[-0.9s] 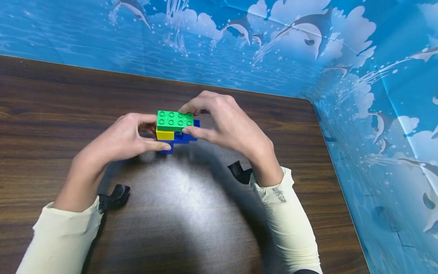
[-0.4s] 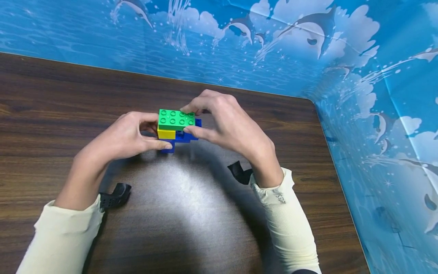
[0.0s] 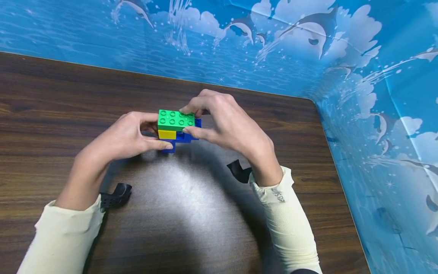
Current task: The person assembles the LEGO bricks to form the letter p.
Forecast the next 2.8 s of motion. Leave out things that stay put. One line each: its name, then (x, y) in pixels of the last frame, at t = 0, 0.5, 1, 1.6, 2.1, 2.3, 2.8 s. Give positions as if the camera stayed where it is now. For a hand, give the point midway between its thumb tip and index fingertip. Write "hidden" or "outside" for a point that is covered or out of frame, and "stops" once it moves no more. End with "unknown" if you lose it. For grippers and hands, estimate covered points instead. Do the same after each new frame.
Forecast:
blue, yellow and green LEGO letter P: (177, 130) (177, 131) (178, 131) (178, 130) (182, 131) (187, 131) (190, 136)
left hand: (166, 137) (167, 136) (167, 137) (168, 134) (169, 136) (174, 135) (179, 139)
right hand: (180, 123) (179, 125) (179, 126) (179, 120) (188, 104) (190, 100) (194, 109)

